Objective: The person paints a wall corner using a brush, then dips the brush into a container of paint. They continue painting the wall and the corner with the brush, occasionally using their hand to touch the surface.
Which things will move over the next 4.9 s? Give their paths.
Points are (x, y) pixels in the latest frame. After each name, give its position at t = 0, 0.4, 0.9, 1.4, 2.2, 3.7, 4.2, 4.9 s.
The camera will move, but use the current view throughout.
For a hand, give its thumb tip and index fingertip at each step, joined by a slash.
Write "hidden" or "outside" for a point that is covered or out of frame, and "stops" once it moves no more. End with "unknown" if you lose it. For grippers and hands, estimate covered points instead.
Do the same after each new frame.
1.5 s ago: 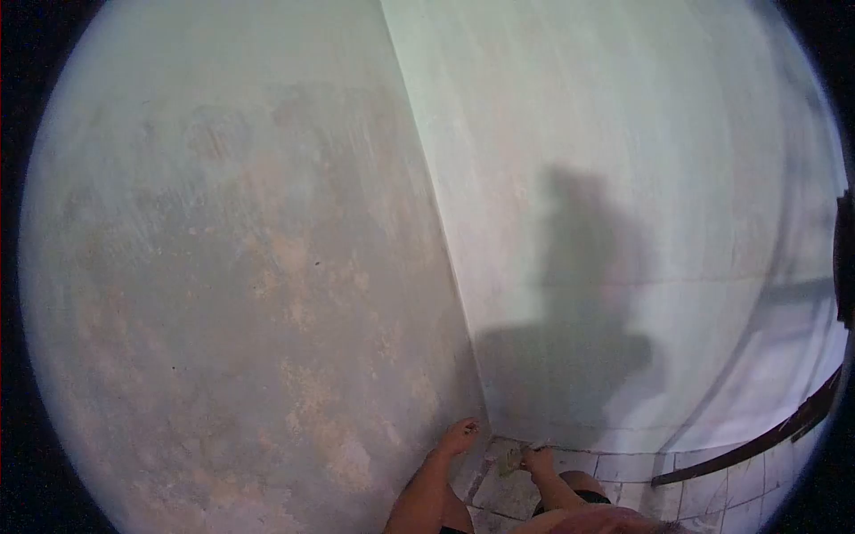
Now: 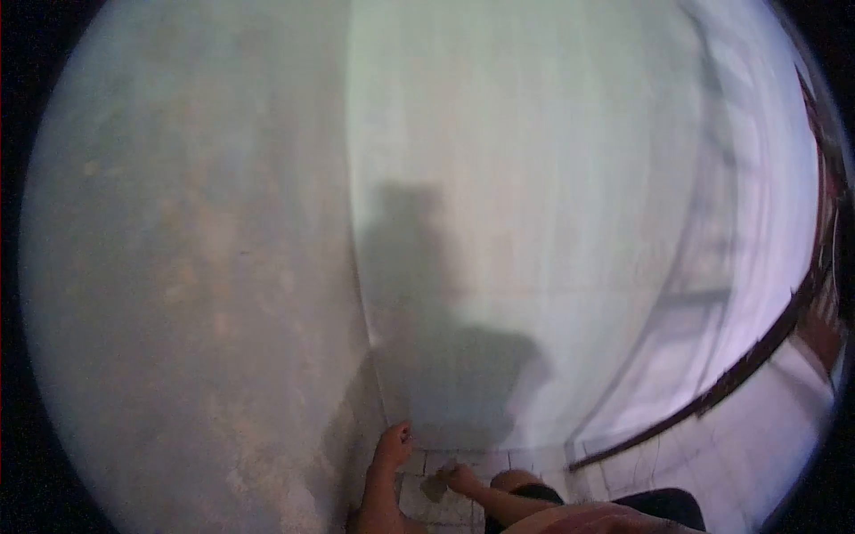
paintbrush with pale handle: (441, 479) (442, 479) (442, 478) (443, 478) (587, 423) (600, 468) (596, 476) (595, 476)
left hand: (410, 437)/(408, 424) (402, 430)/(401, 421) (404, 435)/(400, 427) (398, 438)/(395, 430) (489, 442)/(488, 435) (583, 490)/(587, 474) stops
right hand: (437, 473)/(447, 475) (422, 411)/(434, 412) (432, 424)/(444, 427) (448, 462)/(457, 469) (599, 424)/(600, 422) (601, 470)/(599, 465) (597, 479)/(596, 473) (596, 481)/(595, 474)

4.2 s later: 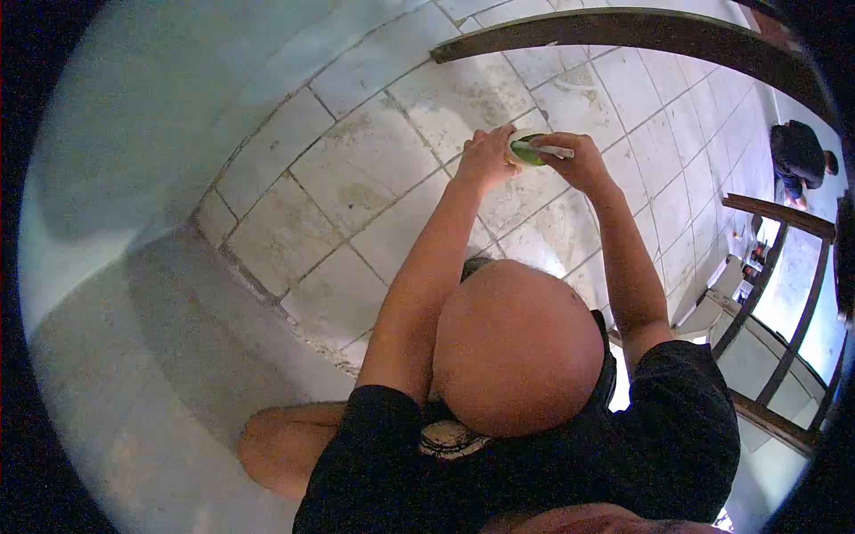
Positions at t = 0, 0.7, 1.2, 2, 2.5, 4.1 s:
paintbrush with pale handle: (542, 150) (542, 158) (544, 162) (561, 180) (581, 174) (228, 121)
left hand: (517, 173)/(512, 130) (518, 173)/(514, 127) (515, 173)/(517, 132) (514, 176)/(516, 129) (508, 180)/(504, 128) (156, 420)/(153, 396)
right hand: (546, 158)/(539, 143) (548, 171)/(542, 155) (547, 176)/(541, 158) (559, 190)/(559, 176) (592, 186)/(592, 175) (243, 147)/(236, 122)

